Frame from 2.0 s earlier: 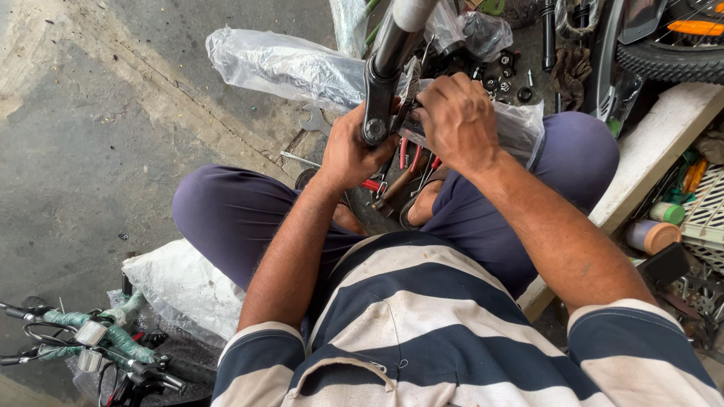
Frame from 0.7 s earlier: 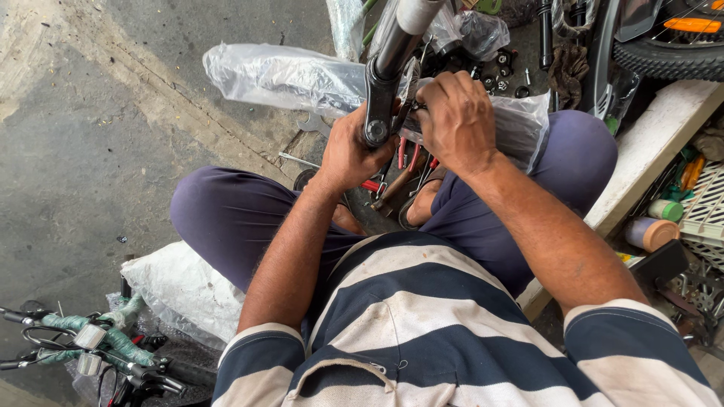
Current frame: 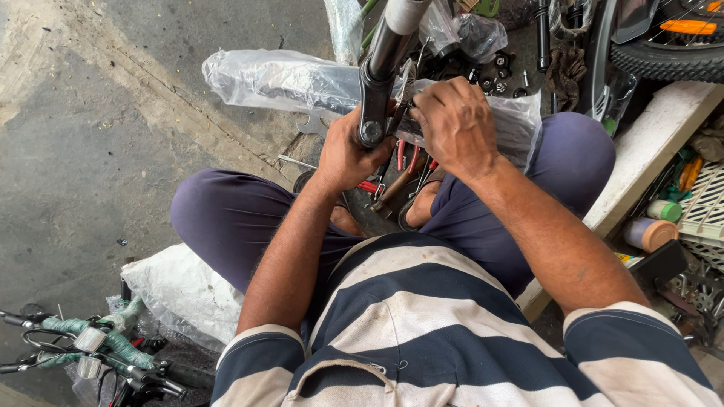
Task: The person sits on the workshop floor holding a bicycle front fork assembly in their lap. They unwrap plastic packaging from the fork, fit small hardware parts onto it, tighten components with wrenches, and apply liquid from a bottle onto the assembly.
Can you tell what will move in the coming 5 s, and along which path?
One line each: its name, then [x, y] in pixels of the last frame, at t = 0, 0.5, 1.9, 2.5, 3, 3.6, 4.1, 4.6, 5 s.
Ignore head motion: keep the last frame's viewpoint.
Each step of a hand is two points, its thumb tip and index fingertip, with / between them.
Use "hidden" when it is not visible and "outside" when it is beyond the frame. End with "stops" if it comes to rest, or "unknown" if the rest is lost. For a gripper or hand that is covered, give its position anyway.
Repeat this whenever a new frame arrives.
black bicycle fork with plastic-wrapped mudguard: [378, 89] [385, 98] [385, 100] [376, 108] [381, 112] [385, 98] [429, 112] [459, 104] [446, 90]
left hand: [392, 142]/[391, 104] [399, 151]/[399, 113] [395, 153]/[394, 114] [388, 160]/[387, 121] [392, 162]/[392, 123] [413, 162]/[363, 103] [449, 178]/[446, 117] [476, 157]/[471, 120] [469, 150]/[462, 110]
right hand: [418, 111]/[421, 99] [422, 118]/[427, 106] [423, 114]/[427, 105] [417, 127]/[416, 118] [417, 126]/[419, 121] [436, 150]/[448, 79] [472, 160]/[483, 97] [493, 124]/[509, 110] [487, 111]/[495, 105]

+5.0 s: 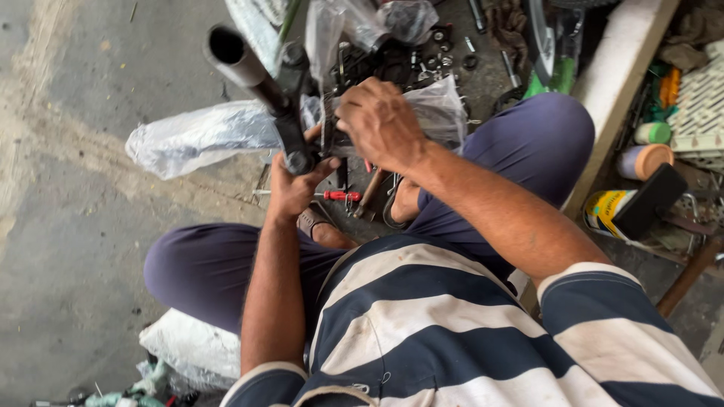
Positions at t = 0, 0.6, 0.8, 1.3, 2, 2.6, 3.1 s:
black bicycle fork with plastic-wrapped mudguard: [296, 115] [236, 132] [226, 135] [203, 101] [196, 35] [270, 37] [279, 30]
left hand: [339, 164]/[323, 127] [286, 164]/[271, 128] [276, 167]/[258, 135] [253, 127]/[229, 100] [230, 67]/[215, 37] [297, 74]/[258, 22] [293, 53]/[284, 12]

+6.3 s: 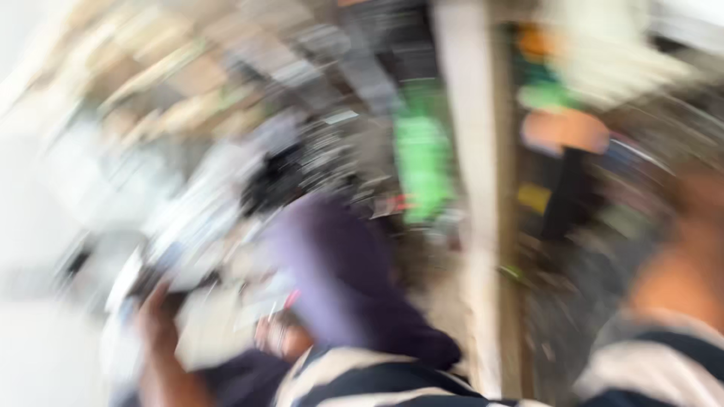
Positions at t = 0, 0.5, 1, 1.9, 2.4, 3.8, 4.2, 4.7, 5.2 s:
black bicycle fork with plastic-wrapped mudguard: [136, 277] [153, 295] [167, 307] [156, 296] [149, 300] [146, 311] [139, 319] [125, 343] [118, 358]
small silver wrench: hidden hidden hidden [129, 319] [145, 274] [122, 300] [102, 317] [226, 369] [218, 378]
left hand: [170, 283]/[150, 266] [201, 298]/[179, 275] [209, 331]/[192, 302] [198, 334]/[189, 321] [193, 340]/[182, 326] [186, 348]/[180, 338] [180, 352]/[167, 317] [166, 373]/[151, 338] outside/[124, 381]

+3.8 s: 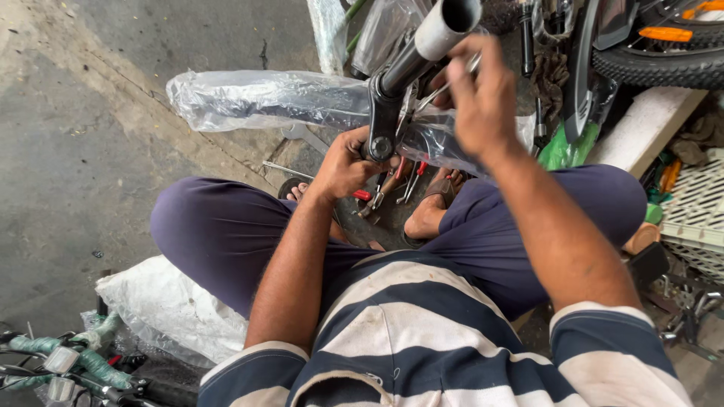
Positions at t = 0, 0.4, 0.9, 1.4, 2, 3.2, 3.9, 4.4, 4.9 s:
black bicycle fork with plastic-wrapped mudguard: [387, 104] [367, 103] [338, 111] [332, 120] [329, 117] [328, 32] [361, 49] stops
small silver wrench: [441, 88] [427, 87] [390, 204] [387, 207] hidden hidden hidden hidden hidden
red-handled pliers: [402, 167] [402, 167] [402, 167] [402, 167] [402, 167] hidden [392, 164] [387, 165] [393, 159]
left hand: [395, 165]/[392, 151] [387, 163]/[385, 123] [372, 170]/[359, 127] [318, 182]/[324, 144] [320, 155]/[335, 97] [325, 22]/outside [367, 29]/outside [364, 21]/outside [368, 25]/outside
right hand: [451, 60]/[449, 52] [436, 63]/[433, 51] [379, 169]/[384, 164] [381, 154]/[379, 154] [362, 164]/[355, 157] [388, 130]/[397, 118] [388, 190]/[384, 174] [387, 184]/[384, 178] [390, 181]/[387, 159]

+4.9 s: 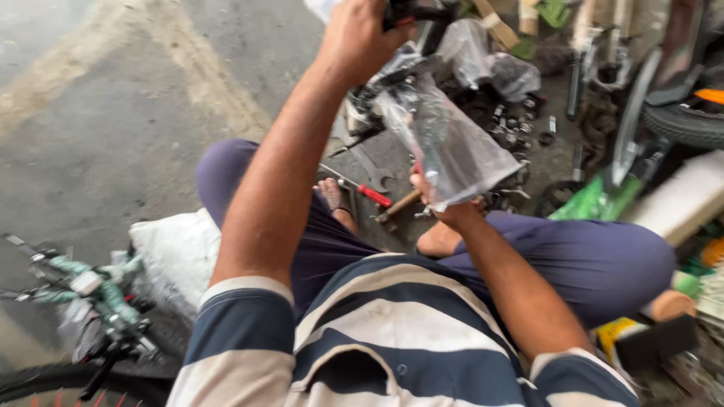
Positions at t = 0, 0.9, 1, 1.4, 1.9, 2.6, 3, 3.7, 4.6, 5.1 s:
black bicycle fork with plastic-wrapped mudguard: [398, 51] [407, 57] [404, 61] [409, 64] [395, 58] [378, 86] [363, 112] [353, 112] [361, 110] [371, 108]
red-handled pliers: [416, 158] [419, 168] [417, 167] [415, 171] [420, 176] [423, 182] [428, 182] [424, 180] [472, 155] [472, 155]
left hand: [411, 28]/[392, 1] [418, 36]/[400, 8] [418, 35]/[399, 8] [412, 40]/[395, 14] [398, 91]/[368, 20] [388, 151]/[403, 78] [375, 140]/[403, 82] [381, 144]/[389, 88] [382, 136]/[389, 93] [384, 142]/[393, 96]
right hand: [410, 177]/[411, 157] [417, 189]/[418, 178] [418, 185]/[419, 173] [416, 189]/[419, 180] [415, 199]/[418, 168] [415, 205]/[422, 172] [419, 204]/[425, 172] [417, 201]/[427, 166] [434, 170]/[451, 164] [436, 181]/[443, 175]

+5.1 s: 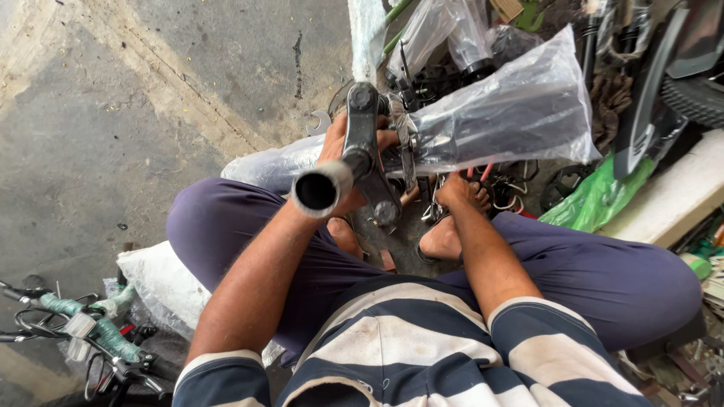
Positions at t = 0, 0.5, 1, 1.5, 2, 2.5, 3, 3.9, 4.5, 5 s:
black bicycle fork with plastic-wrapped mudguard: [368, 153] [373, 151] [377, 148] [376, 144] [378, 145] [376, 146] [380, 133] [393, 91] [401, 89] [405, 89]
small silver wrench: [436, 201] [463, 216] [415, 172] [439, 148] [408, 160] [405, 156] [451, 148] [453, 135] [420, 124] [433, 121]
left hand: [385, 188]/[393, 138] [380, 170]/[391, 142] [384, 177]/[388, 140] [380, 168]/[387, 129] [381, 168]/[388, 128] [379, 166]/[391, 131] [374, 167]/[399, 130] [385, 107]/[366, 54] [401, 98]/[385, 42] [402, 103]/[389, 44]
right hand: [439, 190]/[447, 181] [456, 210]/[465, 188] [419, 185]/[427, 178] [433, 132]/[433, 122] [413, 182]/[415, 180] [406, 153]/[414, 151] [442, 122]/[439, 129] [467, 136]/[463, 126] [440, 123]/[455, 127] [455, 113]/[472, 119]

